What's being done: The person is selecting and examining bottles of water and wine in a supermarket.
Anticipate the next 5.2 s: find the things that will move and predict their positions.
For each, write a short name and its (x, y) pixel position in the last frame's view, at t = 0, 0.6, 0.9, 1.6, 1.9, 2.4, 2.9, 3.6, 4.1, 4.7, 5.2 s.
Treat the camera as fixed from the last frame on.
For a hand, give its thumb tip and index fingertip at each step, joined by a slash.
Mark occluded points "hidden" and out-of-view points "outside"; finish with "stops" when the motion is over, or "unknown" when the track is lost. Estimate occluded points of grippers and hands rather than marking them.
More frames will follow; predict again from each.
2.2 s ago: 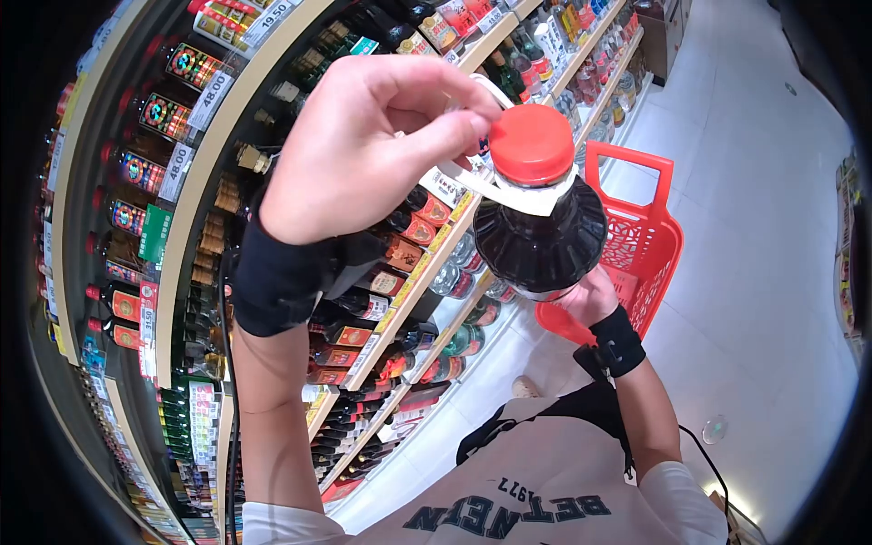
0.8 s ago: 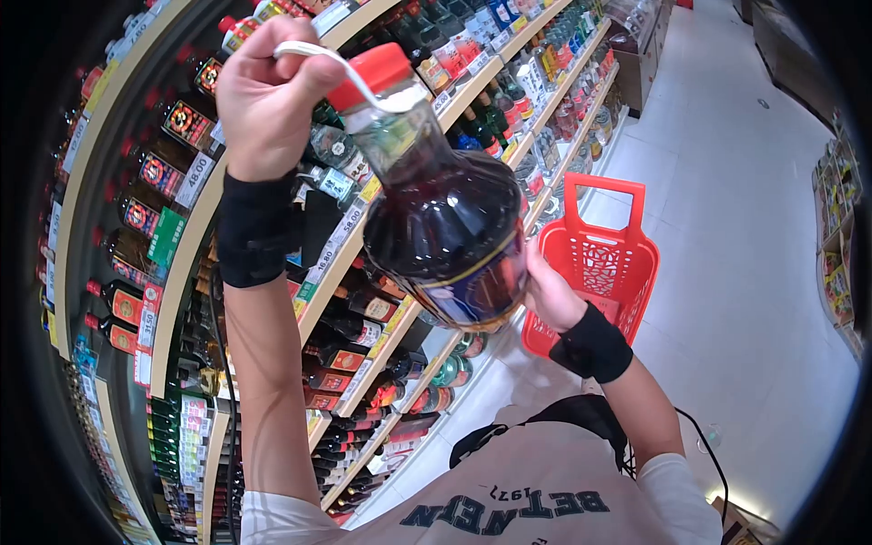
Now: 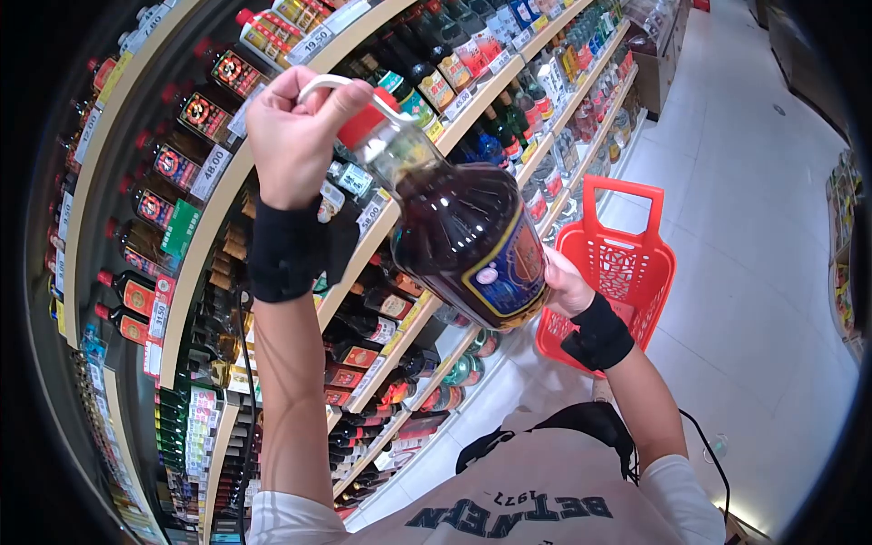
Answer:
large dark liquor jug with red cap: (461, 234) (475, 320) (475, 348) (456, 360) (446, 356) (441, 351) (438, 345) stops
left hand: (358, 81)/(316, 113) (455, 303)/(420, 307) (450, 332)/(441, 338) (457, 381)/(453, 380) (454, 388)/(450, 383) (445, 376)/(441, 370) (433, 365)/(432, 359) (427, 359)/(425, 355) (429, 353)/(420, 357) (418, 338)/(412, 338) (421, 343)/(408, 342)
right hand: (548, 270)/(505, 237) (512, 347)/(509, 307) (508, 341)/(503, 345) (479, 348)/(461, 357) (466, 343)/(450, 350) (457, 336)/(443, 344) (454, 331)/(441, 340) (453, 327)/(440, 336) (451, 326)/(441, 340) (475, 325)/(477, 321) (493, 347)/(494, 348)

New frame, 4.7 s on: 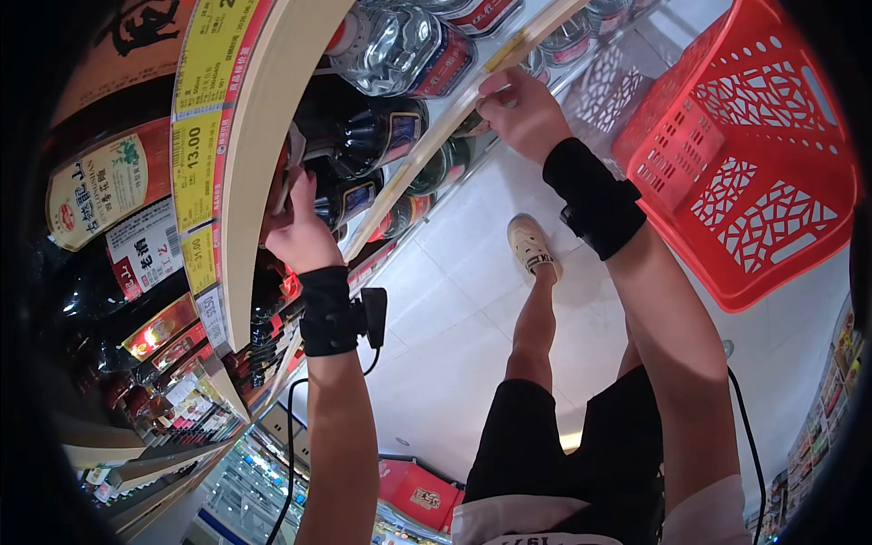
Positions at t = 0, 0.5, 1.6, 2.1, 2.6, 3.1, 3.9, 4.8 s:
left hand: (296, 174)/(283, 175) (316, 176)/(283, 177) (333, 220)/(298, 206) (432, 361)/(422, 348) (503, 367)/(500, 360) (678, 320)/(678, 288) (679, 308)/(670, 274) outside
right hand: (481, 106)/(486, 93) (532, 176)/(531, 175) (598, 290)/(597, 286) (576, 338)/(570, 316) (661, 321)/(662, 313) (747, 293)/(753, 268) (782, 350)/(782, 328) unknown

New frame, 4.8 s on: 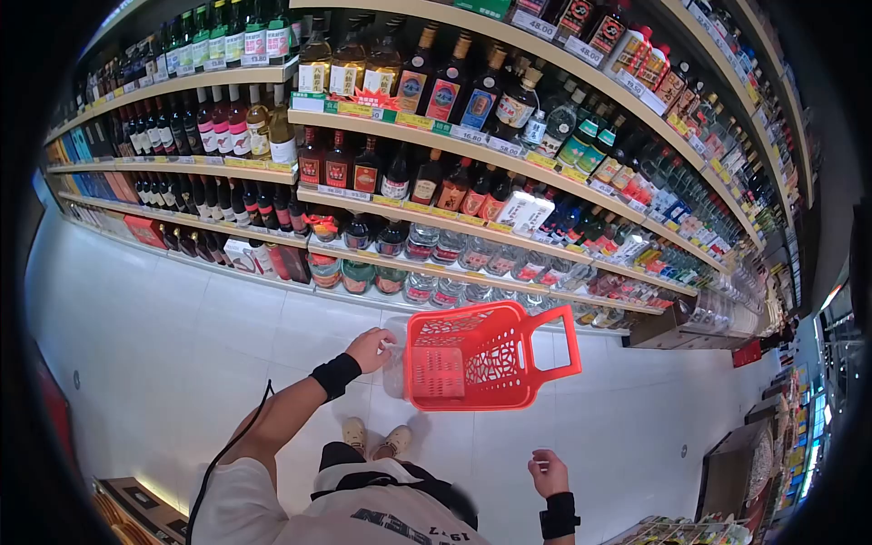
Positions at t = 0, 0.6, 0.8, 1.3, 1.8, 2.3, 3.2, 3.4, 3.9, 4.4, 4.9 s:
red plastic shopping basket: (470, 358) (470, 358) (470, 358) (467, 360) (463, 358) (440, 355) (382, 353) (368, 354) (339, 348) (319, 340) (275, 343)
left hand: (390, 353)/(392, 343) (402, 309)/(400, 305) (421, 312)/(419, 323) (454, 357)/(452, 341) (454, 387)/(449, 381) (429, 417)/(419, 405) (248, 513)/(232, 506) (221, 509)/(208, 503) (136, 434)/(128, 427) (111, 405)/(107, 400) (87, 322)/(85, 315)
right hand: (530, 464)/(535, 456) (548, 415)/(554, 407) (565, 393)/(569, 385) (579, 365)/(584, 351) (568, 362)/(571, 353) (542, 367)/(547, 359) (465, 389)/(472, 387) (448, 391)/(457, 388) (411, 371)/(423, 372) (371, 373)/(387, 366) (288, 380)/(301, 385)

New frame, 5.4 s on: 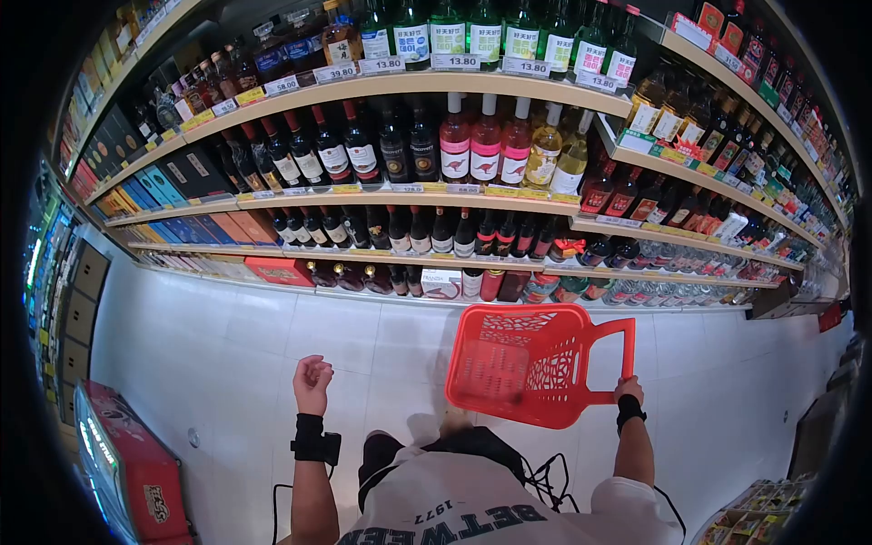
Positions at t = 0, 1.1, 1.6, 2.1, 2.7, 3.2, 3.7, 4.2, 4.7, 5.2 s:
red plastic shopping basket: (522, 364) (517, 338) (513, 330) stops
left hand: (328, 370)/(321, 359) (336, 343)/(332, 335) (352, 342)/(344, 331) (336, 346)/(332, 339) (321, 349)/(316, 342) (282, 343)/(280, 337) (265, 326)/(255, 329) (239, 323)/(235, 301) (236, 327)/(237, 321) (288, 332)/(284, 323)
right hand: (622, 380)/(631, 383) (619, 349)/(627, 336) (613, 339)/(621, 331) (611, 337)/(621, 325) (611, 346)/(622, 333) (581, 361)/(588, 355) (474, 353)/(476, 358) (388, 360)/(411, 327) (398, 370)/(407, 353) (479, 383)/(485, 378)

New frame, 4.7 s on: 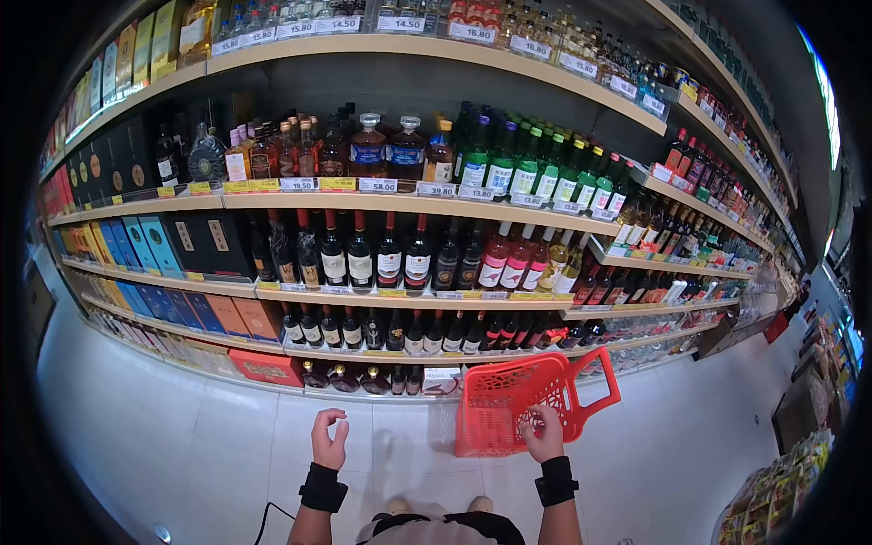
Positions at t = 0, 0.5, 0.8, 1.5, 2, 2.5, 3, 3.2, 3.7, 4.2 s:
left hand: (343, 424)/(341, 418) (424, 419)/(422, 411) (473, 417)/(466, 406) (503, 426)/(505, 434) (496, 441)/(495, 434) (498, 446)/(499, 441) (491, 455)/(490, 451) (489, 455)/(489, 451) (498, 394)/(499, 390) (482, 369)/(481, 366)
right hand: (525, 426)/(531, 411) (577, 419)/(578, 415) (603, 416)/(604, 411) (618, 412)/(617, 409) (614, 415)/(613, 408) (603, 416)/(600, 412) (591, 416)/(589, 413) (586, 419)/(584, 416) (599, 404)/(597, 402) (583, 394)/(582, 391)

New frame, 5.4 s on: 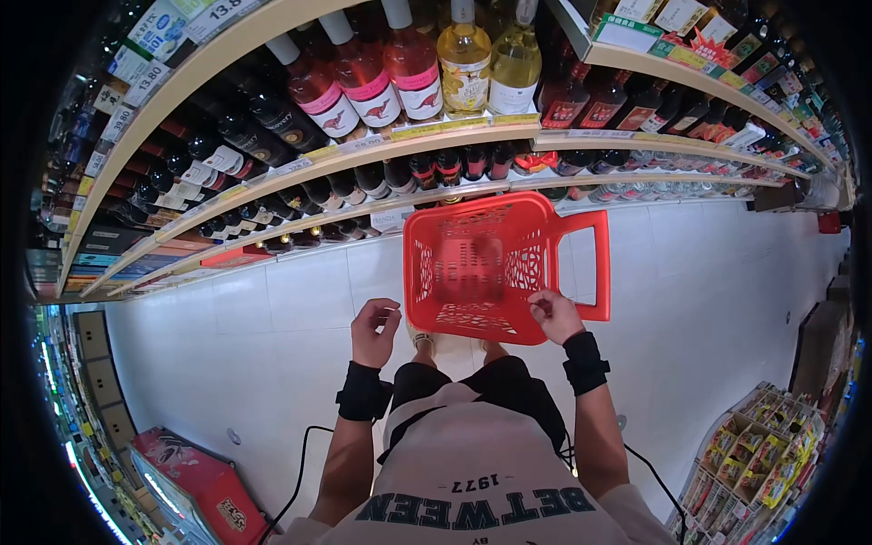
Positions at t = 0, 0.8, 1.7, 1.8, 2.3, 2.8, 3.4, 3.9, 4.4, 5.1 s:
dark wine bottle with red and white label: (500, 161) (500, 161) (503, 158) (504, 157) (508, 158) (501, 161) (506, 163) (518, 211) (487, 271) (470, 296)
left hand: (396, 314)/(395, 308) (420, 275)/(420, 271) (434, 279)/(433, 275) (433, 281)/(431, 277) (435, 281)/(434, 277) (437, 282)/(437, 278) (449, 285)/(448, 281) (463, 277)/(462, 270) (466, 279)/(475, 282) (459, 284)/(469, 286)
right hand: (537, 308)/(534, 302) (500, 277)/(501, 268) (494, 143)/(511, 134) (499, 139)/(514, 134) (496, 141)/(515, 140) (494, 146)/(503, 146) (496, 157)/(503, 148) (523, 207)/(525, 193) (480, 274)/(480, 262) (468, 313)/(462, 296)

